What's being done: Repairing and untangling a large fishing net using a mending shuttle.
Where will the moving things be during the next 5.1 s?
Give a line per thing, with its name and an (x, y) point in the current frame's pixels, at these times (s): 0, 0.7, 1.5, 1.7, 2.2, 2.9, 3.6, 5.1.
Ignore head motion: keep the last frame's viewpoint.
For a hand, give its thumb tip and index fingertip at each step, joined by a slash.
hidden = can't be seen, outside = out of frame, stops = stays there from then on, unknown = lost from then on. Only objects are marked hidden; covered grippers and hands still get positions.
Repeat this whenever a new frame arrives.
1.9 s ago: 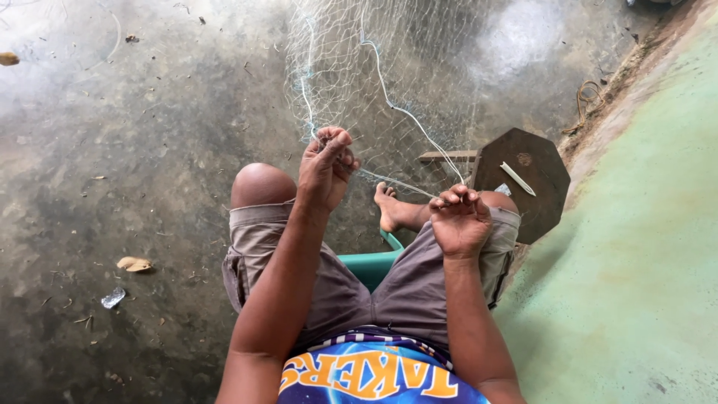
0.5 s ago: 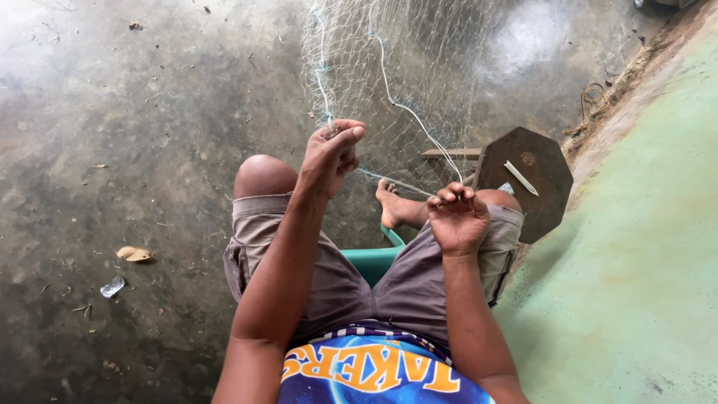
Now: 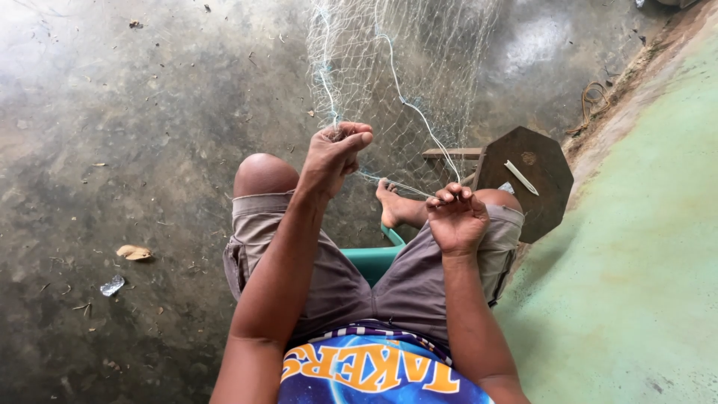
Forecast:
white mesh fishing net: (393, 84) (377, 84) (333, 71) (338, 72) (339, 73) (337, 74) (353, 88) (402, 87)
left hand: (371, 137)/(366, 131) (376, 148)/(372, 144) (368, 152)/(363, 150) (370, 153)/(364, 151) (375, 154)/(368, 151) (370, 152)/(365, 149) (346, 137)/(347, 133) (362, 115)/(362, 115)
right hand: (473, 198)/(468, 198) (450, 189)/(445, 190) (371, 142)/(376, 142) (374, 145)/(379, 146) (372, 146)/(378, 149) (376, 141)/(381, 142) (461, 176)/(459, 178) (469, 203)/(464, 201)

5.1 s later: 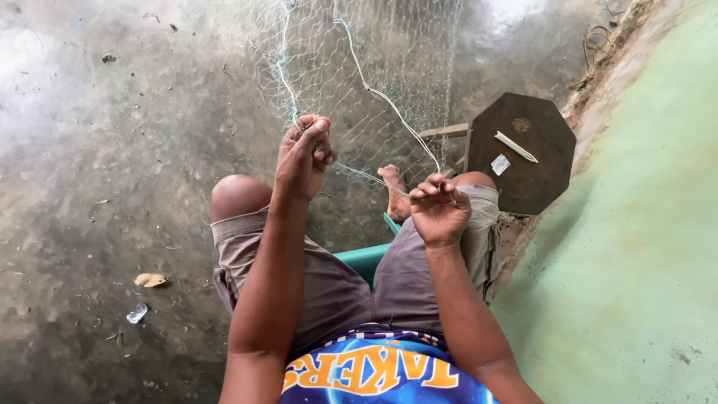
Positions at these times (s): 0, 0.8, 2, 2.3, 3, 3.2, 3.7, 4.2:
white mesh fishing net: (361, 84) (354, 84) (350, 93) (350, 95) (308, 94) (302, 97) (295, 102) (296, 104)
small razor blade: hidden hidden hidden hidden (382, 156) (351, 158) (339, 163) (338, 164)
left hand: (323, 123)/(324, 122) (336, 133)/(335, 126) (350, 150)/(349, 146) (352, 151)/(350, 148) (348, 158)/(345, 156) (348, 162)/(343, 158) (345, 164)/(339, 162) (341, 166)/(337, 164)
right hand: (455, 192)/(450, 191) (437, 195)/(431, 196) (418, 206)/(412, 208) (415, 201)/(410, 202) (381, 161)/(383, 156) (350, 161)/(350, 157) (340, 160)/(342, 163) (340, 162)/(341, 165)

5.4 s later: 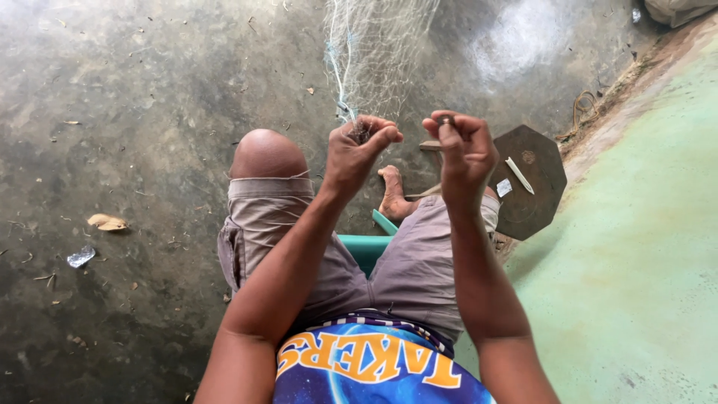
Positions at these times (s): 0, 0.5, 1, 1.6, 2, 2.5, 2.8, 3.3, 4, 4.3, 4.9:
white mesh fishing net: (372, 58) (387, 45) (424, 52) (422, 46) (411, 43) (407, 52) (408, 66) (402, 69) (409, 69) (419, 56) (405, 51)
left hand: (401, 129)/(398, 125) (397, 112)/(397, 111) (415, 104)/(408, 108) (395, 87)/(399, 93) (369, 80)/(374, 81) (379, 94)/(369, 90) (401, 120)/(394, 94) (393, 95)/(384, 83) (399, 121)/(396, 110) (398, 107)/(395, 98) (382, 111)/(380, 103)
right hand: (446, 125)/(446, 126) (457, 142)/(454, 143) (475, 156)/(469, 156) (479, 155)/(475, 153) (473, 155)/(469, 153) (465, 153)/(462, 151) (466, 154)/(462, 153) (461, 157)/(456, 156) (460, 155)/(456, 155) (454, 157)/(451, 157) (453, 155)/(449, 154)

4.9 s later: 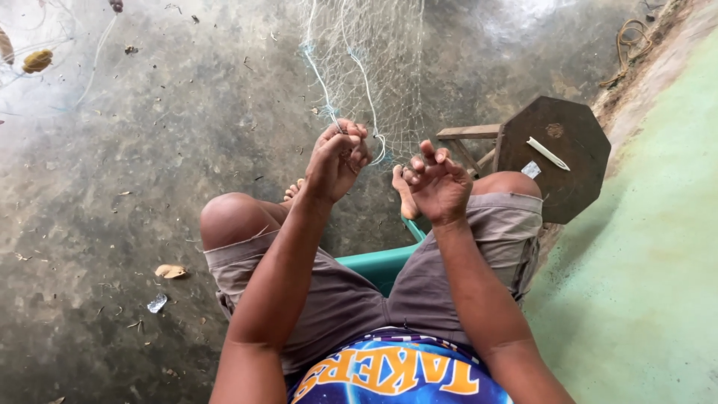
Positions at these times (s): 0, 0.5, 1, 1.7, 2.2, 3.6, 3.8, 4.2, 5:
white mesh fishing net: (368, 73) (370, 73) (373, 62) (375, 52) (375, 72) (346, 76) (347, 77) (335, 86) (338, 91)
left hand: (358, 140)/(354, 132) (362, 133)/(352, 125) (362, 134)/(352, 126) (361, 133)/(351, 121) (374, 152)/(365, 138) (366, 139)/(353, 130) (370, 139)/(358, 130) (363, 141)/(359, 137) (362, 139)/(353, 132)
right hand: (448, 162)/(443, 163) (448, 160)/(443, 162) (457, 158)/(452, 158) (461, 153)/(457, 153) (469, 149)/(464, 149) (464, 131)/(469, 123) (375, 144)/(379, 123) (366, 135)/(363, 131) (380, 133)/(385, 137)

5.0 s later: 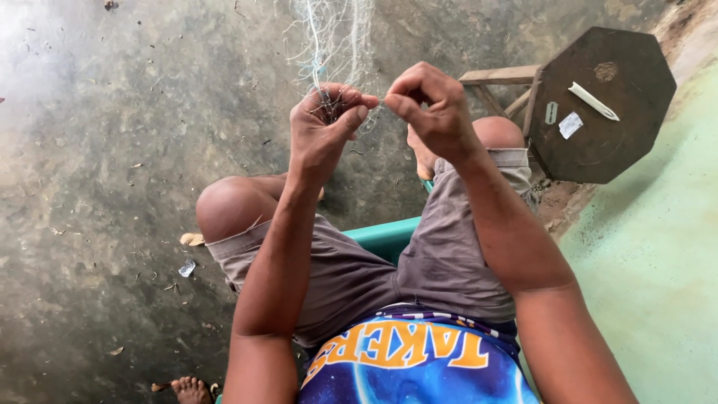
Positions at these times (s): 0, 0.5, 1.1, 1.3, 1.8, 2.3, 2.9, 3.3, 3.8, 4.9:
white mesh fishing net: (334, 47) (325, 49) (339, 19) outside (355, 2) outside outside outside outside outside
small razor blade: (551, 112) (551, 112) (551, 112) (551, 112) (551, 112) (533, 118) (476, 57) (407, 24) (426, 27) (419, 38)
left hand: (368, 107)/(356, 100) (370, 99)/(349, 89) (388, 99)/(373, 93) (381, 92)/(365, 88) (365, 90)/(340, 81) (381, 94)/(357, 87) (388, 66)/(358, 52) (389, 21)/(370, 17) (412, 23)/(406, 18) (409, 28)/(402, 22)
right hand: (389, 98)/(396, 102) (390, 94)/(392, 96) (394, 92)/(395, 95) (460, 69)/(456, 58) (550, 147)/(566, 138) (520, 126)/(533, 120) (491, 44)/(499, 31) (401, 34)/(402, 19) (421, 40)/(425, 15) (426, 33)/(413, 26)

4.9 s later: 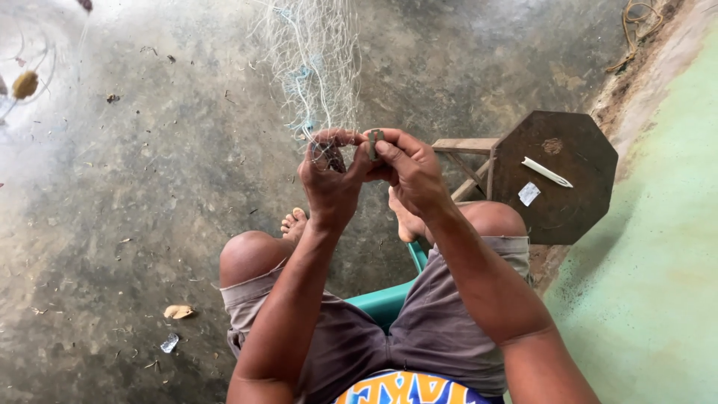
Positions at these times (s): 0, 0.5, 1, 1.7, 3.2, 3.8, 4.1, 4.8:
white mesh fishing net: (317, 70) (320, 70) (325, 76) (323, 96) (319, 100) (307, 87) (296, 73) (327, 85)
small razor blade: (375, 144) (377, 140) (388, 135) (380, 140) hidden hidden hidden hidden
left hand: (362, 142)/(354, 140) (366, 143)/(361, 144) (367, 149)/(363, 146) (366, 152)/(363, 148) (365, 152)/(352, 148) (335, 146)/(319, 134) (312, 156)/(304, 143) (290, 165)/(283, 164)
right hand: (379, 141)/(369, 134) (376, 144)/(373, 140) (383, 138)/(381, 141) (380, 138)/(375, 149) (376, 143)/(377, 158) (395, 132)/(388, 136) (395, 135)/(388, 139) (451, 149)/(448, 156)

